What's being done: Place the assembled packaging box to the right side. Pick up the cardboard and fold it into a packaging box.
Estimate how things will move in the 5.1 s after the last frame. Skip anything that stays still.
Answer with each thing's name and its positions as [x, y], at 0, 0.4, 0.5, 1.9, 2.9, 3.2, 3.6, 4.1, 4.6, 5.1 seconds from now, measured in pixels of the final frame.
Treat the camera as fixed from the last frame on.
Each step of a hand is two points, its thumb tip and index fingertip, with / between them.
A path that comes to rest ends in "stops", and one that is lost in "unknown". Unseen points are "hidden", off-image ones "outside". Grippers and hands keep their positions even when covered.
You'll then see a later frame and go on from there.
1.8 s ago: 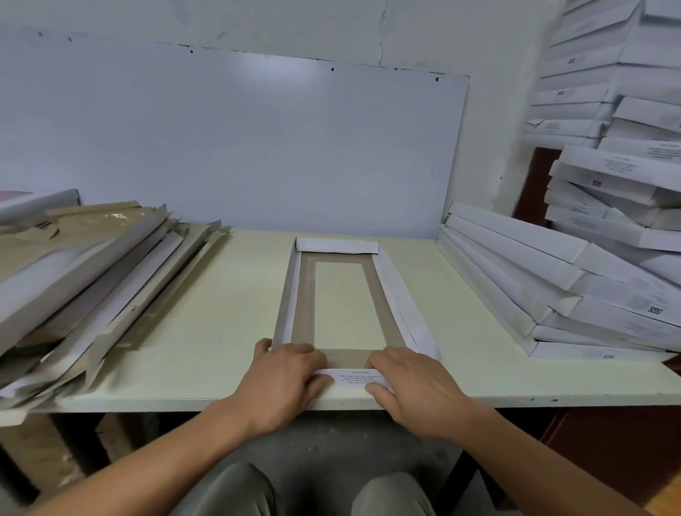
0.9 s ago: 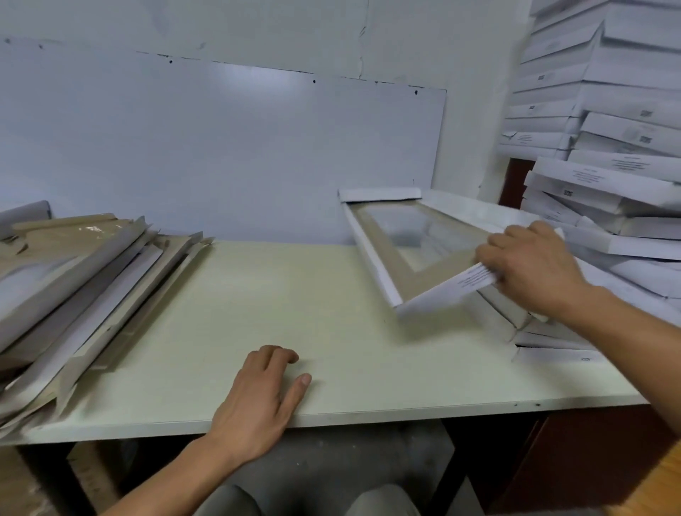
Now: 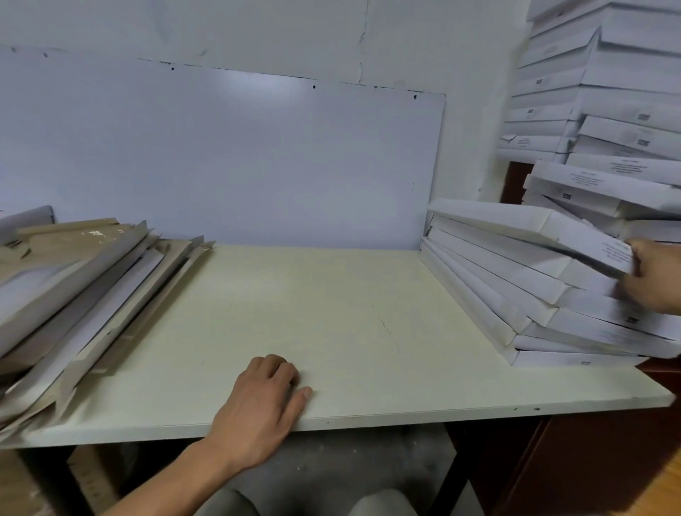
white folded window box: [553, 226] [519, 222] [509, 221] stops
brown and white windowed cardboard blank: [43, 277] [43, 277] [43, 277] [32, 277] [197, 339] [224, 338] [242, 336] [233, 341] [257, 349] [252, 345]
left hand: [307, 387]/[296, 390] [298, 377]/[292, 364] [274, 358]/[266, 337] [91, 262]/[93, 273] [251, 405]/[263, 399] [253, 411]/[256, 413] [252, 417]/[257, 413] [237, 401]/[272, 347] [293, 434]/[298, 376] [208, 396]/[212, 351]

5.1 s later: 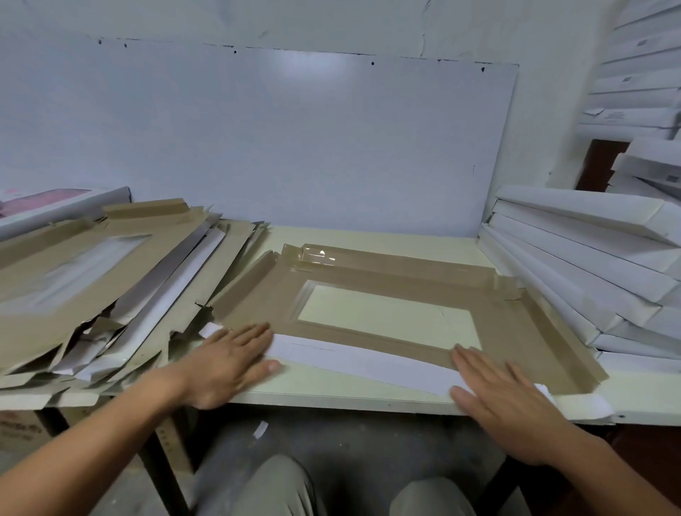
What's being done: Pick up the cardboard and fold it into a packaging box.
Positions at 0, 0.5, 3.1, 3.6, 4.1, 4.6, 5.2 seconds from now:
brown and white windowed cardboard blank: [385, 318] [377, 320] [368, 291] [367, 300] [362, 300] [363, 300] [367, 308]
left hand: [276, 368]/[276, 326] [265, 330]/[254, 338] [281, 359]/[298, 368] [230, 271]/[269, 252] [338, 399]/[324, 368] [277, 355]/[276, 344] [326, 336]/[331, 329]
right hand: [465, 391]/[453, 345] [480, 373]/[470, 376] [480, 338]/[426, 315] [414, 338]/[431, 343] [396, 353]/[388, 321] [432, 379]/[417, 345] [351, 332]/[343, 327]

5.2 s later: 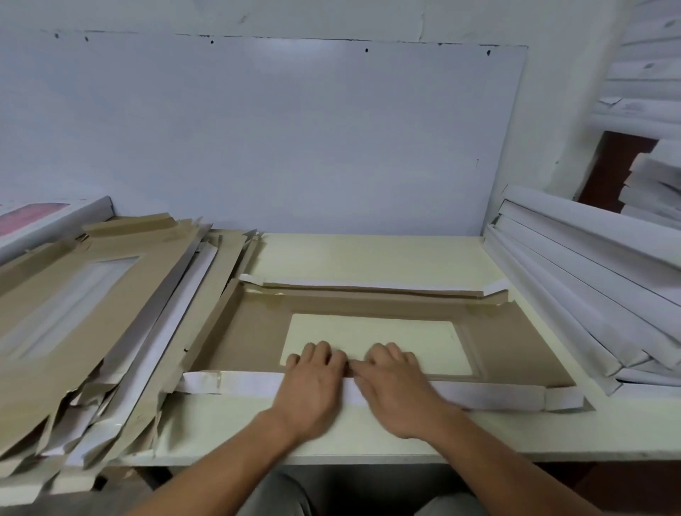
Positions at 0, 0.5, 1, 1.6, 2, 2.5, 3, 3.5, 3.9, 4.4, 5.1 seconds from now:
brown and white windowed cardboard blank: [375, 343] [372, 344] [374, 356] [384, 313] [384, 315] [388, 311] [388, 310] [385, 311] [386, 313] [367, 340] [383, 320]
left hand: [333, 377]/[337, 365] [272, 360]/[263, 324] [372, 446]/[362, 376] [356, 471]/[347, 443] [330, 406]/[322, 406] [359, 436]/[350, 405] [323, 403]/[314, 411] [374, 418]/[344, 372] [357, 396]/[362, 372] [285, 401]/[292, 406] [402, 396]/[424, 366]
right hand: [360, 373]/[350, 363] [467, 372]/[462, 338] [439, 437]/[469, 436] [330, 339]/[331, 363] [416, 407]/[421, 410] [383, 446]/[392, 387] [393, 407]/[386, 393] [365, 391]/[362, 352] [429, 380]/[405, 354] [488, 345]/[468, 340] [352, 364]/[364, 363]

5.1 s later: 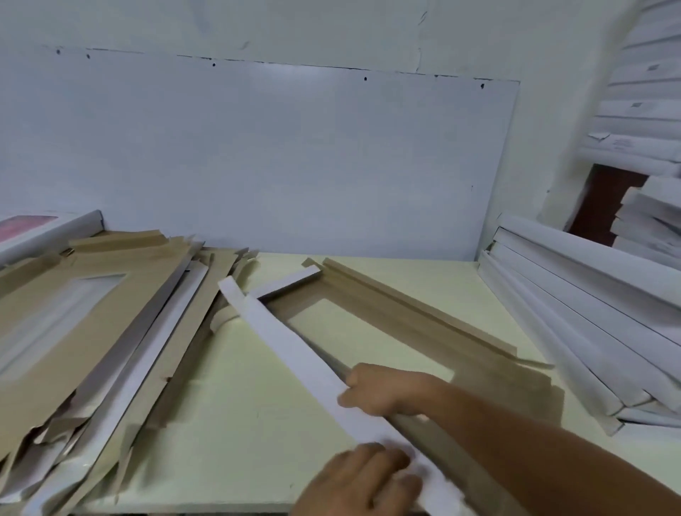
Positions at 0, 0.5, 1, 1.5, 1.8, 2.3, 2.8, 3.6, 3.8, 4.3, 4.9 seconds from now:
brown and white windowed cardboard blank: [378, 351] [394, 361] [377, 338] [378, 336] [374, 340] stops
left hand: [400, 446]/[422, 408] [358, 512]/[351, 514] [375, 425]/[368, 418] [345, 443]/[326, 443] [314, 443]/[328, 423] [403, 498]/[372, 396] [243, 401]/[257, 367] [291, 428]/[307, 435] [299, 435]/[300, 433] [317, 410]/[319, 410] [331, 416]/[314, 425]
right hand: [345, 398]/[357, 397] [308, 357]/[311, 381] [418, 483]/[409, 424] [393, 463]/[401, 411] [385, 406]/[373, 401] [358, 418]/[359, 371] [380, 371]/[383, 391] outside/[337, 508] outside/[341, 515] [484, 355]/[481, 358] [454, 391]/[437, 383]

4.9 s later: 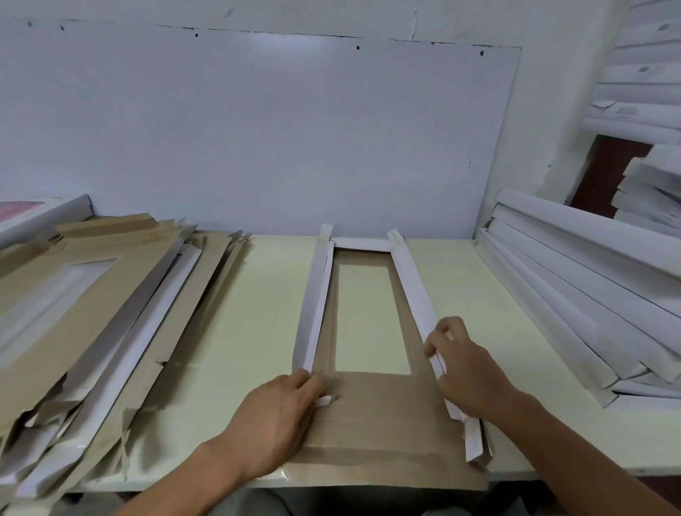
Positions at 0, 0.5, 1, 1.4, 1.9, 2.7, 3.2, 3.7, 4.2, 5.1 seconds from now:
brown and white windowed cardboard blank: [368, 319] [370, 325] [371, 325] [372, 325] [370, 324] [362, 340] [347, 351] [355, 318] [362, 310] [374, 318]
left hand: [324, 394]/[309, 403] [317, 403]/[306, 405] [311, 436]/[310, 430] [313, 381]/[293, 401] [309, 371]/[299, 388] [341, 448]/[357, 443] [202, 369]/[228, 376] [356, 457]/[392, 419] [338, 405]/[330, 413] [363, 431]/[347, 422]
right hand: [449, 368]/[433, 360] [475, 444]/[452, 440] [443, 420]/[429, 403] [453, 389]/[463, 418] [434, 386]/[440, 387] [362, 483]/[383, 465] [453, 392]/[467, 389] [331, 366]/[337, 366] [366, 415]/[389, 400] [367, 423]/[355, 413]

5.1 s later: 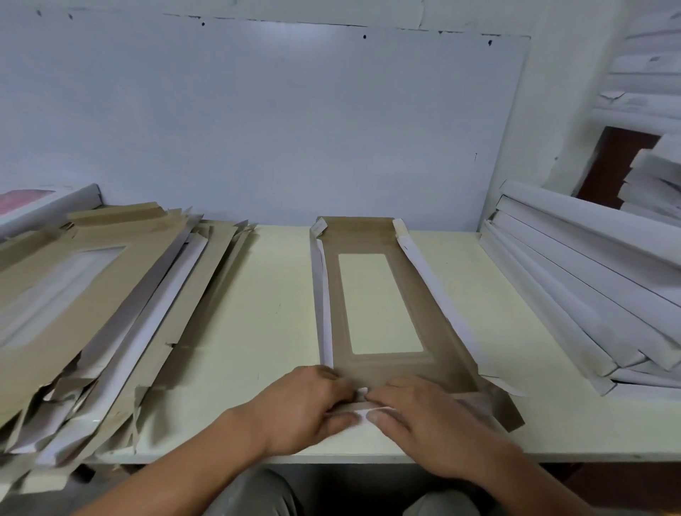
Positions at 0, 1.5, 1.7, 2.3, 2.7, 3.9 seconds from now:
brown and white windowed cardboard blank: [377, 304] [384, 306] [387, 307] [393, 314] [393, 310] [396, 320]
left hand: [365, 411]/[349, 404] [353, 397]/[336, 408] [353, 390]/[339, 402] [351, 366]/[346, 382] [349, 363]/[350, 370] [369, 400]/[353, 417]
right hand: [368, 404]/[357, 395] [460, 386]/[468, 390] [455, 397]/[454, 391] [458, 380]/[479, 401] [454, 363]/[470, 380] [446, 386]/[471, 402]

